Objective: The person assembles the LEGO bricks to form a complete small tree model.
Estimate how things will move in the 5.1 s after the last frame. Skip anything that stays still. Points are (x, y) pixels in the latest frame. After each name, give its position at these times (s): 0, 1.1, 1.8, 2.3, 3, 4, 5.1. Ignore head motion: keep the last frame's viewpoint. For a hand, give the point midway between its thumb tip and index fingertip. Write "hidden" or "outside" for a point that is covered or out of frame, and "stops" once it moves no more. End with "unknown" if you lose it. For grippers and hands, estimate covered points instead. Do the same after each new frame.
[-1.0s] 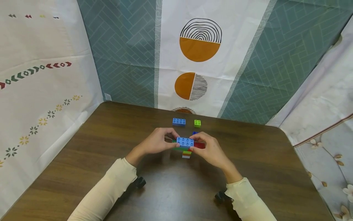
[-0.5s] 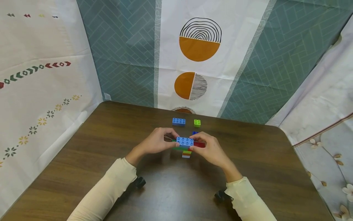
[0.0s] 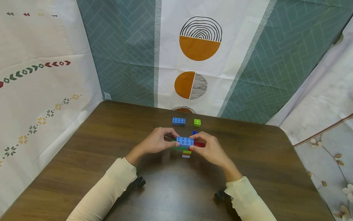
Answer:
multicolored LEGO tree assembly: (186, 147) (186, 147) (182, 147) (179, 147) stops
dark blue square LEGO brick: (195, 133) (195, 133) (195, 133) (195, 133) (195, 135) (198, 135) (192, 141)
left hand: (177, 143) (178, 143) (173, 143) (169, 142) stops
right hand: (188, 144) (188, 144) (186, 143) (198, 132) (196, 134) (199, 135) (192, 141)

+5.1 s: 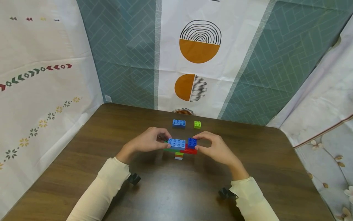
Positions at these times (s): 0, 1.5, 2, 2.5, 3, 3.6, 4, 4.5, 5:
multicolored LEGO tree assembly: (179, 149) (179, 150) (180, 150) (184, 151) (186, 151) stops
dark blue square LEGO brick: (192, 142) (189, 145) (190, 145) (196, 147) (197, 147) stops
left hand: (169, 144) (169, 145) (170, 145) (171, 139) (170, 124) (173, 120) (173, 121) stops
right hand: (192, 143) (188, 146) (188, 146) (193, 147) (195, 148) stops

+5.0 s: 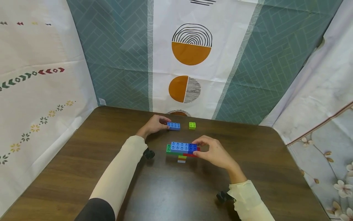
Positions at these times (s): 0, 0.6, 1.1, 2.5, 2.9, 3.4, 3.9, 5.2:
light blue rectangular LEGO brick: (174, 126) (177, 126) (181, 137) (184, 144) stops
left hand: (169, 125) (171, 126) (173, 136) (177, 145) stops

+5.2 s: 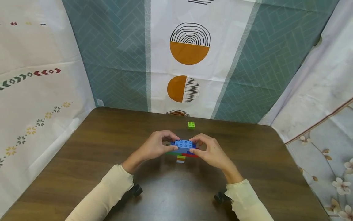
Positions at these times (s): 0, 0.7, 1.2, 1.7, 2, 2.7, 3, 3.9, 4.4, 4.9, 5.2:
lime green square LEGO brick: (191, 125) (191, 125) (191, 125) (191, 125) (190, 125) (192, 127) (194, 127) (187, 137) (184, 140) stops
right hand: (188, 147) (195, 136) (197, 122) (194, 123) (192, 125) (194, 127) (195, 128) (189, 139) (186, 142) stops

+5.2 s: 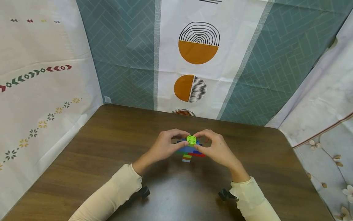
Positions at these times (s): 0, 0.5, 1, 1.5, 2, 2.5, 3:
multicolored LEGO tree assembly: (187, 154) (187, 154) (187, 154) (187, 155) (188, 149) (189, 145) (190, 142)
dark blue square LEGO brick: (197, 152) (197, 152) (197, 152) (196, 152) (197, 143) (197, 140) hidden
light blue rectangular LEGO brick: (190, 147) (190, 147) (190, 147) (190, 147) (190, 138) (191, 134) (191, 131)
lime green square LEGO brick: (191, 141) (191, 141) (191, 141) (191, 141) (191, 132) (192, 128) (191, 127)
left hand: (188, 141) (187, 141) (187, 141) (187, 141) (186, 133) (187, 129) (186, 129)
right hand: (191, 143) (191, 142) (191, 143) (191, 142) (194, 136) (194, 133) (193, 130)

